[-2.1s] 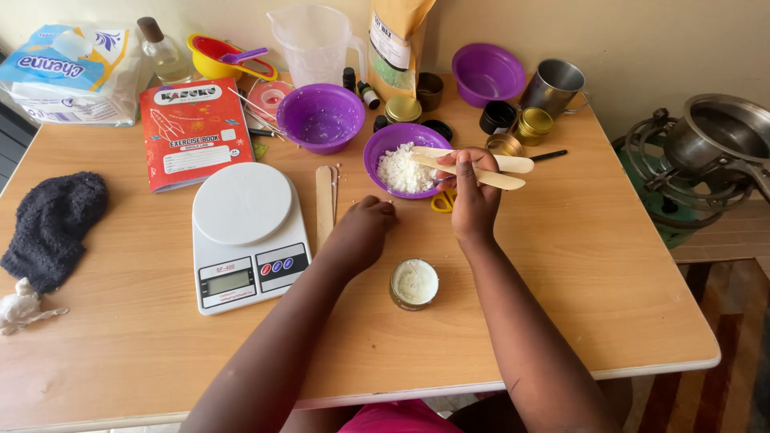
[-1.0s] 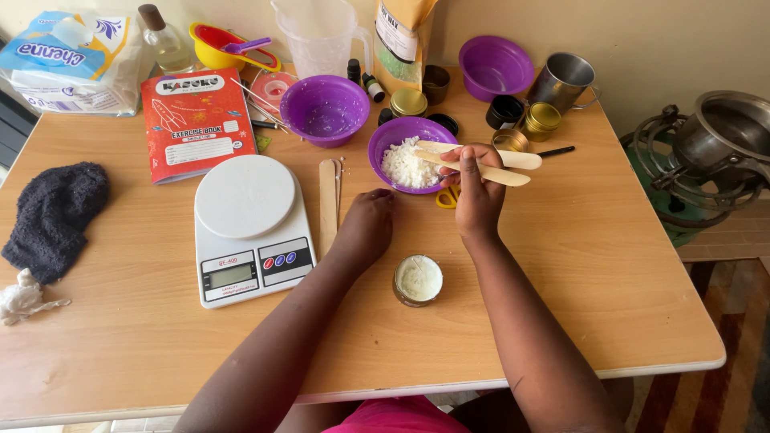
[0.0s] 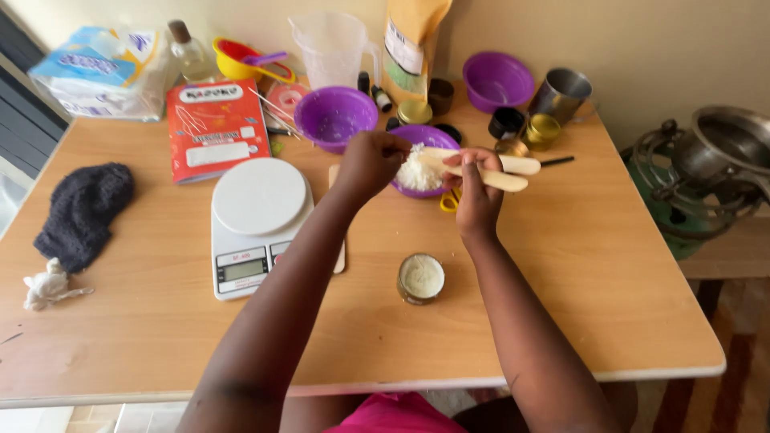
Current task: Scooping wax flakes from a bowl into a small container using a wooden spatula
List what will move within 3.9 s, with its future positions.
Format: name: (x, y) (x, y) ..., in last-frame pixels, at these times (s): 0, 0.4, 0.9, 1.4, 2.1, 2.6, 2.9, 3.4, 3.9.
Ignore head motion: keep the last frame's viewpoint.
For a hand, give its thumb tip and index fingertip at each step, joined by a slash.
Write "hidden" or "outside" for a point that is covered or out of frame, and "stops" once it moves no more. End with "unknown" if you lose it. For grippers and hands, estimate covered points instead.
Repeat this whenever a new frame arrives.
flat wooden spatula: (476, 173) (462, 174) (463, 161) (445, 167) (441, 162) (443, 161) (412, 174) (444, 160) (444, 163)
left hand: (402, 155)/(411, 145) (440, 167)/(447, 153) (408, 159)/(410, 142) (396, 140)/(399, 136) (362, 111)/(403, 142) (354, 111)/(397, 144) (363, 107)/(411, 132) (354, 106)/(404, 137) (411, 158)/(426, 124)
right hand: (472, 154)/(464, 155) (442, 164)/(450, 150) (449, 162)/(459, 161) (436, 171)/(442, 168) (436, 171)/(436, 168) (439, 171)/(438, 167) (406, 186)/(404, 182) (439, 170)/(438, 163) (439, 171)/(444, 153)

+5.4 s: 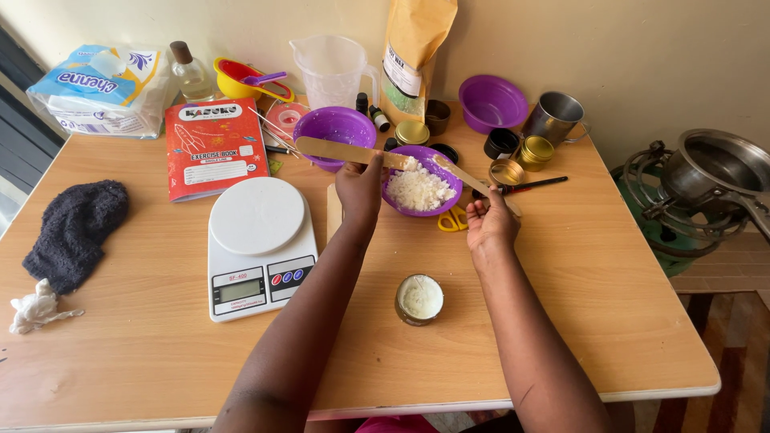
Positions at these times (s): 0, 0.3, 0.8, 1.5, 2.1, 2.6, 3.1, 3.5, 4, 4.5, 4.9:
flat wooden spatula: (355, 154) (355, 154) (356, 154) (350, 164) (360, 159) (360, 162) (353, 165) (350, 168) (354, 167) (350, 167) (370, 165)
flat wooden spatula: (478, 185) (486, 189) (486, 186) (424, 210) (424, 205) (409, 207) (421, 200) (417, 201) (421, 199) (433, 195) (409, 204)
left hand: (382, 152)/(383, 158) (380, 152)/(382, 159) (382, 155)/(383, 160) (383, 155)/(380, 162) (353, 148)/(376, 146) (342, 150)/(373, 158) (331, 155)/(360, 159) (326, 158)/(356, 161) (332, 156)/(363, 162) (329, 157)/(358, 162) (363, 154)/(385, 160)
right hand: (489, 183)/(494, 198) (494, 190)/(491, 202) (498, 188)/(497, 197) (418, 207)/(415, 190) (420, 202)/(412, 182) (408, 210)/(398, 184) (419, 200)/(412, 176) (414, 200)/(408, 176) (417, 198)/(413, 177) (432, 197)/(427, 171) (404, 207)/(395, 183)

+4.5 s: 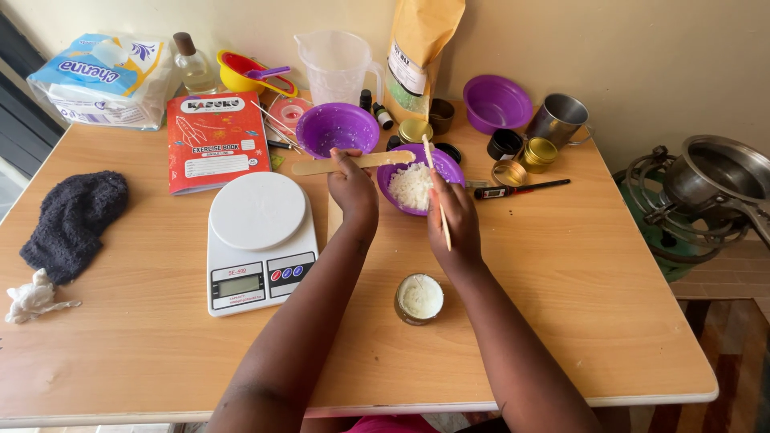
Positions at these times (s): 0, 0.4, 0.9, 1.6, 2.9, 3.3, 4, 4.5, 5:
flat wooden spatula: (354, 162) (374, 161) (369, 161) (367, 164) (369, 163) (368, 161) (368, 159) (366, 161) (388, 150)
flat wooden spatula: (437, 192) (412, 200) (418, 196) (431, 194) (408, 203) (434, 193) (411, 200) (418, 200) (446, 188)
left hand: (333, 151)/(362, 157) (367, 149)/(389, 156) (353, 150)/(381, 155) (351, 152)/(378, 159) (358, 150)/(384, 158) (357, 147)/(382, 157) (353, 147)/(381, 156) (351, 149)/(378, 155) (399, 147)/(398, 141)
right hand: (435, 194)/(431, 167) (407, 204)/(399, 179) (416, 201)/(408, 175) (428, 193)/(423, 171) (402, 205)/(395, 184) (432, 193)/(427, 172) (409, 204)/(400, 182) (416, 201)/(408, 180) (442, 189)/(440, 166)

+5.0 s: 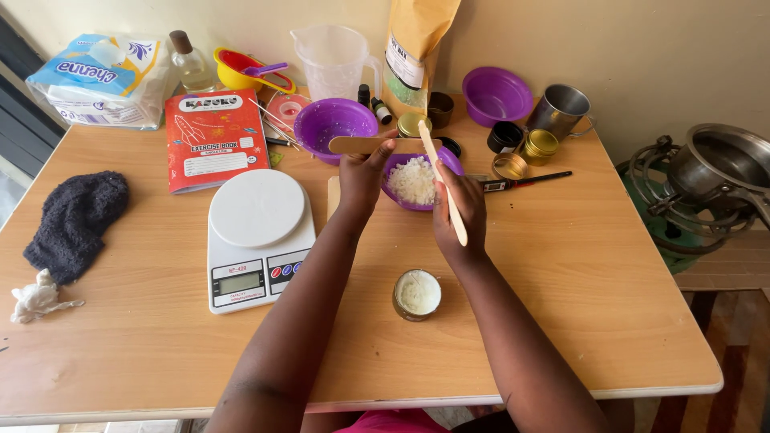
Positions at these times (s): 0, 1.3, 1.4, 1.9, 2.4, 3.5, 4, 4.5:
flat wooden spatula: (385, 146) (358, 162) (355, 160) (356, 164) (357, 163) (366, 159) stops
flat wooden spatula: (443, 183) (427, 192) (410, 196) (427, 190) (430, 187) (435, 185) (428, 188) (428, 190)
left hand: (396, 143)/(395, 136) (330, 143)/(357, 161) (324, 143)/(352, 158) (325, 151)/(352, 163) (328, 149)/(354, 162) (347, 134)/(364, 161) stops
right hand: (439, 184)/(437, 161) (423, 191)/(417, 167) (407, 201)/(398, 179) (423, 192)/(414, 170) (430, 191)/(420, 168) (434, 186)/(427, 166) (425, 191)/(420, 173) (424, 192)/(416, 171)

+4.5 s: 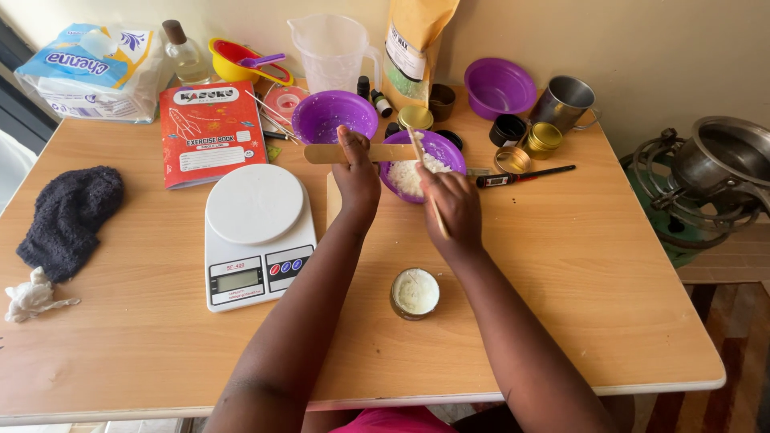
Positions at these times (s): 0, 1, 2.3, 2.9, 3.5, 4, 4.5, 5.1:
flat wooden spatula: (363, 153) (357, 152) (366, 155) (365, 156) (360, 131) (384, 139) (367, 135) (366, 140)
flat wooden spatula: (430, 184) (411, 191) (399, 194) (439, 178) (454, 173) (433, 180) (450, 175) (451, 175)
left hand: (341, 128)/(363, 157) (329, 130)/(354, 151) (336, 136)/(364, 156) (332, 136)/(358, 157) (364, 118)/(367, 134) (386, 129)/(389, 143) (353, 120)/(366, 142) (351, 127)/(363, 127)
right hand: (426, 186)/(417, 165) (408, 195)/(398, 174) (394, 199)/(384, 176) (437, 178)/(432, 158) (450, 175)/(451, 148) (427, 183)/(423, 157) (448, 175)/(445, 153) (446, 177)/(447, 151)

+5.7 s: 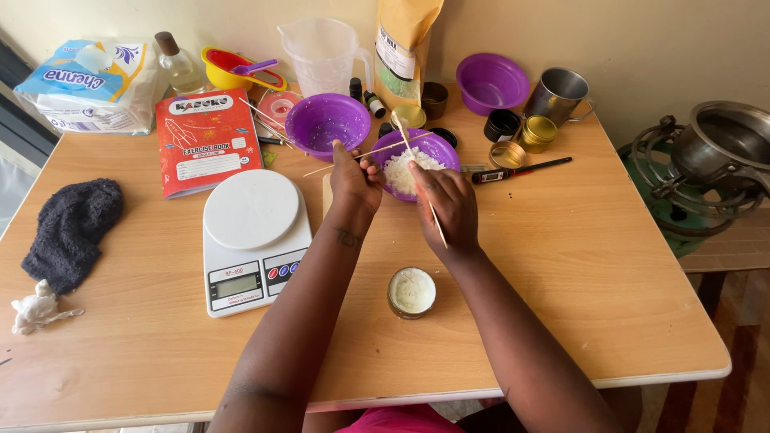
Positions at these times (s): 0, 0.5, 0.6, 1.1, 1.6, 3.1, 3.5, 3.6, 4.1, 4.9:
flat wooden spatula: (367, 154) (347, 149) (347, 149) (346, 148) (385, 147) (353, 182) (331, 185) (329, 183) (329, 183) (394, 217)
flat wooden spatula: (420, 180) (463, 167) (467, 164) (470, 168) (456, 166) (466, 207) (460, 187) (456, 169) (424, 156) (421, 159)
left hand: (337, 142)/(355, 152) (317, 130)/(340, 147) (319, 131)/(340, 147) (322, 129)/(340, 145) (403, 130)/(393, 142) (364, 178)/(386, 187) (340, 183)/(365, 203) (335, 182)/(361, 203) (334, 180)/(359, 203) (346, 181)/(401, 233)
right hand: (417, 185)/(410, 162) (454, 162)/(462, 157) (466, 157)/(467, 160) (463, 164)/(477, 159) (447, 174)/(444, 193) (402, 238)/(385, 194) (472, 219)/(479, 191) (478, 199)/(472, 179) (457, 166)/(432, 144) (403, 212)/(395, 209)

